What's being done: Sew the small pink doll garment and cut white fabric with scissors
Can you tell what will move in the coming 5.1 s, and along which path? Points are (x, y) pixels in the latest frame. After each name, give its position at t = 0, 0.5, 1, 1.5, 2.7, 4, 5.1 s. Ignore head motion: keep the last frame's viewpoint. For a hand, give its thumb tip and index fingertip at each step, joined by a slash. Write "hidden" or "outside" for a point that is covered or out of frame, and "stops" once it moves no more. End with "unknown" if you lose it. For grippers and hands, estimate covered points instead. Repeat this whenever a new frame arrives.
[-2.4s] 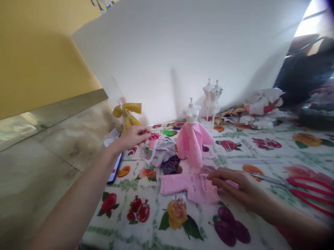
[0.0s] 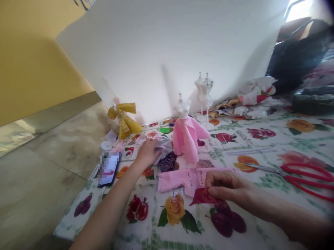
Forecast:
shiny magenta ribbon strip: (202, 197) (205, 192) (204, 193) (209, 195) (201, 190) (194, 156) (183, 109)
long white fabric strip: (161, 143) (156, 145) (154, 145) (164, 146) (159, 144) stops
grey and pink printed fabric scrap: (161, 151) (153, 153) (151, 154) (161, 153) (149, 150) stops
left hand: (160, 151)/(159, 142) (152, 146)/(153, 145) (147, 145)/(150, 142) (159, 152)/(159, 145) (196, 190)/(194, 192) (173, 156)/(171, 158) (167, 113)/(165, 116)
right hand: (208, 191)/(216, 197) (207, 189)/(214, 194) (207, 190)/(215, 195) (211, 193)/(211, 194) (209, 190)/(209, 189) (220, 156)/(221, 159) (201, 100)/(201, 106)

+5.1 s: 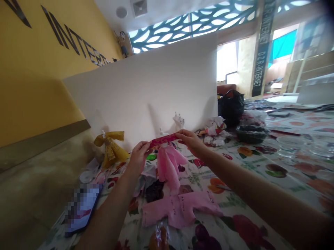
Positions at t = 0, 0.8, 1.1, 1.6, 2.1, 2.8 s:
shiny magenta ribbon strip: (163, 140) (163, 141) (163, 141) (165, 143) (162, 182) (125, 182)
left hand: (151, 143)/(150, 145) (159, 142)/(156, 144) (160, 141)/(158, 143) (154, 145)/(152, 146) (154, 181)/(152, 184) (132, 183)/(130, 181)
right hand: (175, 134)/(176, 138) (167, 137)/(166, 139) (165, 137)/(165, 140) (177, 138)/(178, 140) (166, 172)/(172, 177) (155, 209)/(144, 199)

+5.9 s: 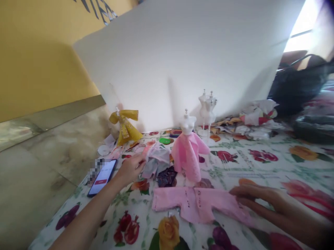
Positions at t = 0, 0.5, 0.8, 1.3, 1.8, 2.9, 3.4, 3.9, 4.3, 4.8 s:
long white fabric strip: (158, 154) (158, 154) (158, 154) (158, 154) (158, 154) (141, 152) (146, 156) (150, 160) (147, 145) (157, 160)
grey and pink printed fabric scrap: (154, 165) (154, 165) (154, 165) (154, 165) (154, 165) (146, 165) (148, 172) (150, 180) (149, 177) (145, 181)
left hand: (144, 162)/(145, 165) (162, 187)/(172, 186) unknown

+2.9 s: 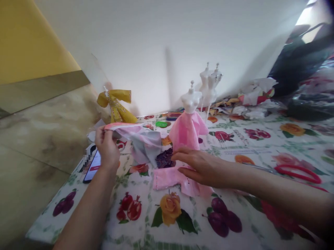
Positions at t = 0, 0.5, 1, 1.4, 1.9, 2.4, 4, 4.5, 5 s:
long white fabric strip: (139, 135) (144, 140) (148, 144) (143, 128) (154, 143) (143, 139) (157, 147) (154, 154) (146, 150)
grey and pink printed fabric scrap: (145, 147) (147, 155) (149, 162) (148, 160) (145, 165) stops
right hand: (180, 169)/(171, 165) (166, 152)/(165, 153) (147, 138)/(147, 132) (149, 110)/(151, 116) (153, 126)/(146, 124) (150, 123)/(145, 123) (148, 130)/(148, 130) (148, 135)/(149, 135) (158, 129)/(162, 138)

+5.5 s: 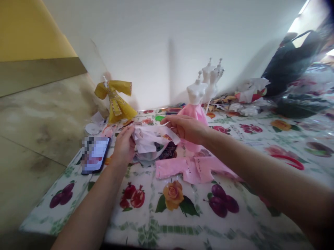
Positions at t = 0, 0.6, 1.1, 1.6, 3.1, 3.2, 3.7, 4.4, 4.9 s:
long white fabric strip: (151, 137) (149, 141) (147, 139) (155, 145) (153, 125) (155, 120) (153, 122) (135, 118) (136, 142)
left hand: (138, 128)/(135, 131) (139, 128)/(136, 131) (140, 128)/(137, 130) (150, 136)/(150, 130) (142, 139)/(146, 135) (148, 145)/(152, 135) (147, 128)/(147, 122) (124, 123)/(123, 125) (141, 133)/(138, 130)
right hand: (164, 118)/(162, 124) (168, 134)/(165, 130) (165, 151)/(164, 149) (177, 143)/(176, 145) (163, 96)/(160, 94) (164, 88)/(161, 86) (156, 91)/(152, 91) (164, 82)/(157, 79) (133, 112)/(120, 113)

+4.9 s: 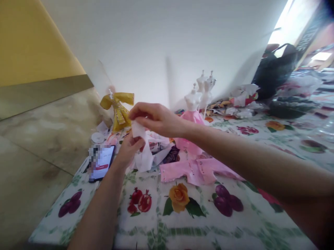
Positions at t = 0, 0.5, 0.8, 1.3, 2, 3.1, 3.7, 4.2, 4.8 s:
long white fabric strip: (143, 146) (130, 153) (131, 158) (131, 155) (146, 151) (147, 151) (145, 141) (140, 142) (145, 143)
left hand: (146, 138)/(143, 136) (129, 135)/(128, 133) (117, 130)/(121, 131) (127, 136)/(123, 140) (143, 142)/(145, 137) (134, 134)/(134, 126) (127, 133)/(127, 139) (127, 132)/(132, 137) (142, 149)/(145, 155)
right hand: (141, 120)/(130, 121) (155, 142)/(155, 141) (157, 119)/(157, 120) (167, 104)/(164, 103) (155, 96)/(155, 95) (166, 129)/(162, 123) (161, 113)/(164, 118) (160, 107)/(164, 112) (162, 114)/(161, 119)

